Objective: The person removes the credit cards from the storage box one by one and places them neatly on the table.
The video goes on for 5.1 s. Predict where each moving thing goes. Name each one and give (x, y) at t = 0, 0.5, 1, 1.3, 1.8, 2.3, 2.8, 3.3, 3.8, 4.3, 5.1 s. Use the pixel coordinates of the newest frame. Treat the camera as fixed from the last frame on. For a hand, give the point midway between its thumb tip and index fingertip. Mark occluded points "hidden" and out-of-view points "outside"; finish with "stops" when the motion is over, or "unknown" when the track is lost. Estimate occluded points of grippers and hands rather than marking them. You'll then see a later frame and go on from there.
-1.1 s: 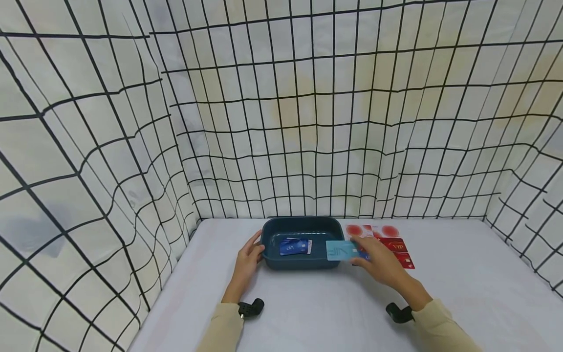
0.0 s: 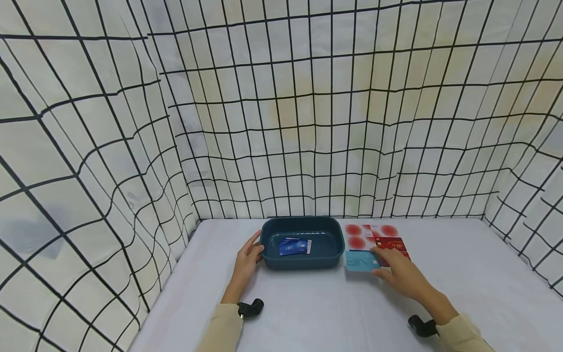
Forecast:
teal VIP card: (362, 260) (366, 270) (366, 275) stops
right hand: (359, 260) (362, 269) (362, 274) (362, 276) (363, 277) (364, 277) (364, 277) (364, 277) (364, 276) (353, 265) (311, 247)

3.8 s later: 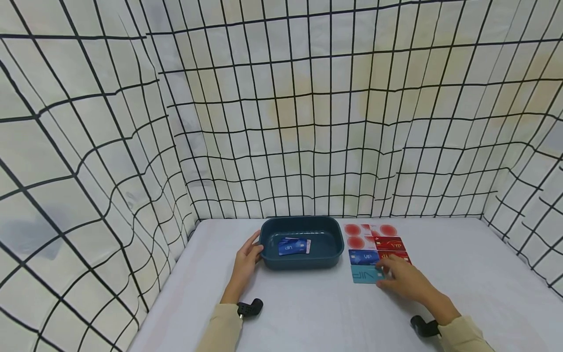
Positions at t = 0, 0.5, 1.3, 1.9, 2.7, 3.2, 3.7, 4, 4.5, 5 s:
right hand: (363, 276) (352, 265) (310, 246) (292, 241) (284, 238) (285, 242) stops

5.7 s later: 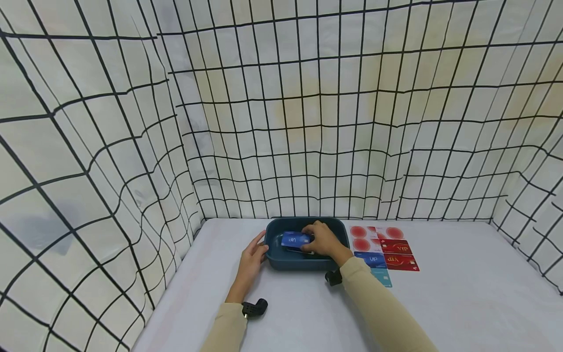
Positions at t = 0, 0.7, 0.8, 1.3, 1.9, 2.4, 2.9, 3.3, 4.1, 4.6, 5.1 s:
blue VIP card: (296, 240) (293, 239) (293, 239) (295, 236) (302, 236) (322, 241) (347, 251) (366, 258) (391, 264) (399, 270) (405, 275)
right hand: (291, 240) (288, 238) (288, 238) (289, 233) (297, 232) (319, 237) (345, 247) (362, 253) (386, 261) (393, 267) (399, 271)

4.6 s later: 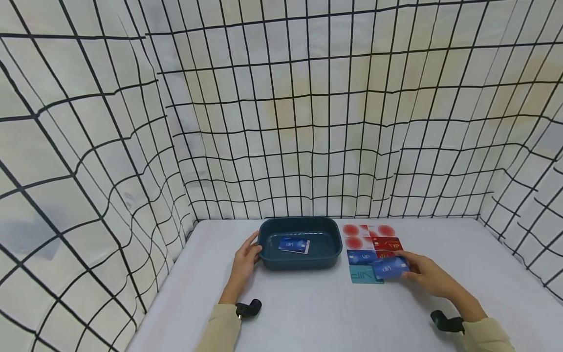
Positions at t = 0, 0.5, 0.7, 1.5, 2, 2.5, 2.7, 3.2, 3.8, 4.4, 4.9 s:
blue VIP card: (391, 267) (397, 272) stops
right hand: (385, 264) (390, 268) (392, 269) (393, 274) (393, 275) (394, 275) (395, 274) (394, 274) (394, 274) (370, 264) (320, 250)

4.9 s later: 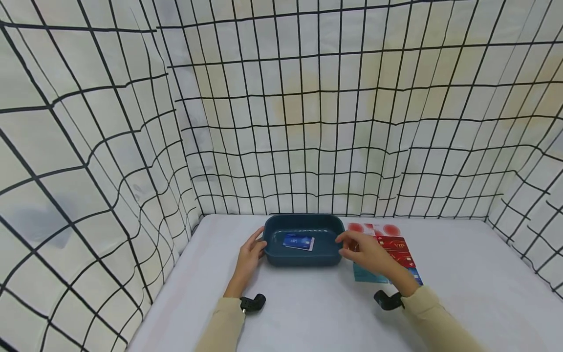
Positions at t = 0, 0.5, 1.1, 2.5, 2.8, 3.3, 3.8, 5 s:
right hand: (326, 247) (295, 236) (290, 239) (292, 239) (290, 239) (288, 238) (288, 234) (297, 231)

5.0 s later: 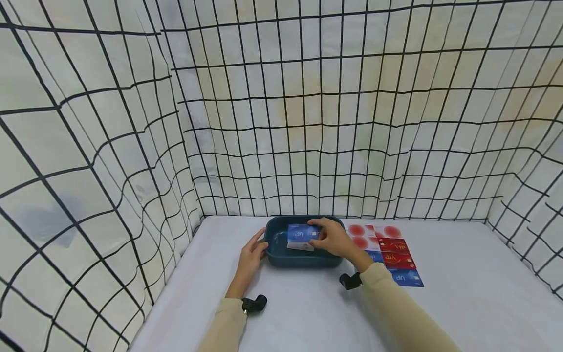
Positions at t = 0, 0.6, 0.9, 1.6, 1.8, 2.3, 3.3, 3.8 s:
blue VIP card: (304, 234) (324, 244) (335, 251) (358, 270) (362, 274) (369, 285) (376, 292) (376, 293)
right hand: (298, 232) (319, 243) (330, 249) (353, 268) (358, 271) (363, 280) (369, 290) (369, 292)

